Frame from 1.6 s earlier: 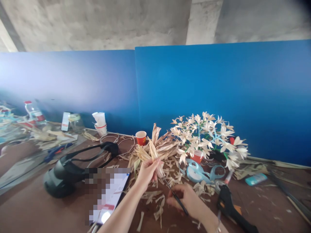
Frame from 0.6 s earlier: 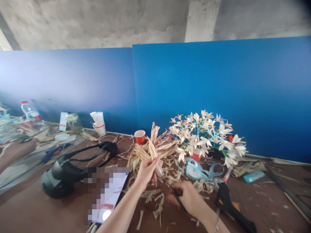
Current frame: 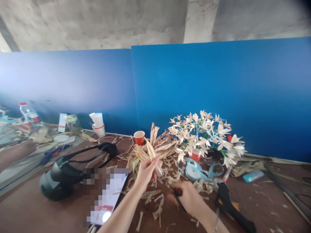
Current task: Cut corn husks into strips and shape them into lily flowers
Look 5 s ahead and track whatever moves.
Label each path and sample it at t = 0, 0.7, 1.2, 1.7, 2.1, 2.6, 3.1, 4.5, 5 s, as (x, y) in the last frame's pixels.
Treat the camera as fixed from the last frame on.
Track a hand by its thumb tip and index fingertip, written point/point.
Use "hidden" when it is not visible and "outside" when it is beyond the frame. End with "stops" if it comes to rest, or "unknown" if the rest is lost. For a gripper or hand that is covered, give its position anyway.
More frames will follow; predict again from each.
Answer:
black-handled scissors: (176, 195) (176, 192) (175, 190) (175, 190) (177, 190) (175, 191) (176, 192) (182, 193) (175, 183)
left hand: (159, 158)/(161, 165) (159, 159)/(162, 161) (159, 160)/(163, 161) (160, 160)/(163, 161) (156, 158)/(158, 159) (159, 160)/(161, 164) (162, 163)/(164, 169) (162, 165)/(161, 169) (165, 167)/(164, 170)
right hand: (172, 197)/(175, 201) (171, 193)/(173, 197) (170, 192)/(172, 196) (170, 191)/(173, 197) (168, 193)/(170, 191) (168, 197)/(169, 200) (169, 198)/(171, 201) (173, 196)/(175, 199) (173, 184)/(171, 178)

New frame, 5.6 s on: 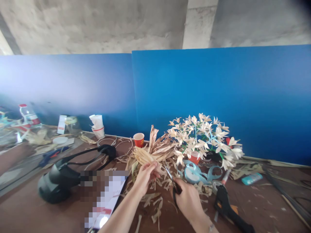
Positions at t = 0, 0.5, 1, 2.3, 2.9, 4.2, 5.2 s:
black-handled scissors: (173, 182) (175, 188) (173, 191) (172, 190) (173, 192) (174, 195) (177, 202)
pale dried corn husk: (150, 160) (152, 167) (150, 160) (151, 161) (151, 160) (153, 163) (154, 163)
left hand: (158, 163)/(157, 167) (167, 181)/(167, 177) (158, 161)/(158, 166) (160, 162)/(160, 167) (159, 162)/(160, 168) (159, 165)/(160, 173) (159, 164)/(159, 173)
right hand: (175, 187)/(171, 181) (168, 186)/(171, 193) (166, 190)/(168, 194) (163, 190)/(167, 197) (165, 193)/(169, 201) (167, 199)/(170, 205) (169, 204)/(171, 208)

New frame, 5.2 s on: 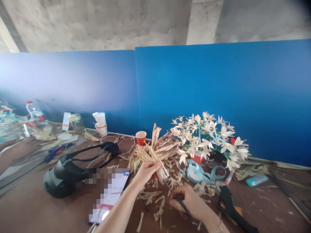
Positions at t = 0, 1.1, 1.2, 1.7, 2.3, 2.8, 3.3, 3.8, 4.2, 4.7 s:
black-handled scissors: (179, 201) (178, 197) (178, 196) (178, 195) (178, 195) (176, 194) (177, 191) (180, 194) stops
left hand: (162, 163)/(161, 171) (160, 159)/(160, 168) (161, 159)/(160, 169) (162, 160)/(163, 168) (161, 160)/(163, 167) (161, 160)/(162, 167) (159, 159)/(159, 164) (162, 164)/(162, 170) (165, 168)/(164, 175) (165, 169)/(165, 176)
right hand: (171, 203)/(173, 206) (172, 198)/(173, 203) (171, 197)/(172, 201) (171, 197)/(172, 201) (170, 195)/(173, 200) (169, 195)/(171, 199) (172, 195)/(172, 200) (173, 199)/(174, 203) (173, 201)/(176, 206) (176, 202)/(177, 206)

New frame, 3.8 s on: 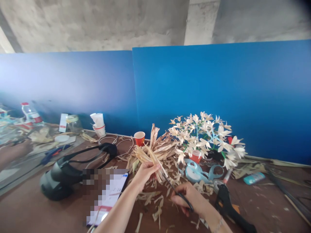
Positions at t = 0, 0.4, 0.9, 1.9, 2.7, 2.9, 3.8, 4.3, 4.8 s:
black-handled scissors: (178, 194) (177, 194) (178, 195) (177, 189) (179, 185) (180, 184) (181, 177) (187, 188) (197, 204)
left hand: (161, 164)/(161, 170) (163, 168)/(163, 175) (164, 169)/(163, 176) (166, 170)/(167, 173) (156, 160)/(157, 164) (159, 163)/(159, 165) (159, 163)/(157, 164) (153, 162)/(155, 164) (157, 165)/(161, 168)
right hand: (171, 199)/(173, 203) (172, 201)/(175, 206) (174, 202)/(176, 206) (168, 185)/(170, 186) (178, 186)/(175, 186) (178, 183)/(176, 183) (188, 181)/(180, 169) (189, 190)/(184, 188) (194, 209)/(196, 209)

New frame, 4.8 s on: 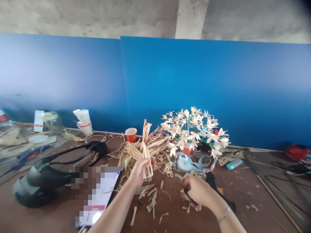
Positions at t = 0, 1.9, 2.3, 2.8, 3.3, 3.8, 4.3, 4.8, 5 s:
black-handled scissors: (187, 192) (194, 191) (191, 184) (194, 186) (180, 186) (154, 175) (153, 173) (156, 173) (161, 171)
pale dried corn husk: (147, 160) hidden (174, 200) (160, 172) (146, 158) (139, 156) (140, 158) (140, 155) (146, 155)
right hand: (185, 197)/(187, 196) (186, 194)/(189, 196) (183, 183)/(186, 186) (188, 190)/(192, 192) (172, 191)/(171, 187) (145, 178)/(148, 180) (144, 173)/(150, 177) (146, 174)/(150, 178) (153, 168)/(155, 166)

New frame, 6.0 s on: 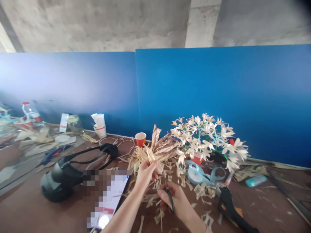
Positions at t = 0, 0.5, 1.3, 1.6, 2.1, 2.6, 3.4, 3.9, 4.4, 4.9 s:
black-handled scissors: (167, 190) (168, 190) (172, 193) (172, 194) (174, 193) (178, 197) (177, 201) (177, 200) (177, 199) (176, 197)
pale dried corn husk: (154, 160) (156, 162) (156, 163) (156, 163) (157, 165) (157, 166) (157, 167) (157, 166) stops
right hand: (158, 190)/(161, 193) (158, 190)/(163, 192) (160, 191)/(167, 196) (161, 193)/(167, 197) (165, 196)/(171, 200) (168, 199)/(171, 202) (167, 203)/(171, 204) (166, 204)/(171, 204) (167, 202)/(170, 204) (165, 199)/(170, 201)

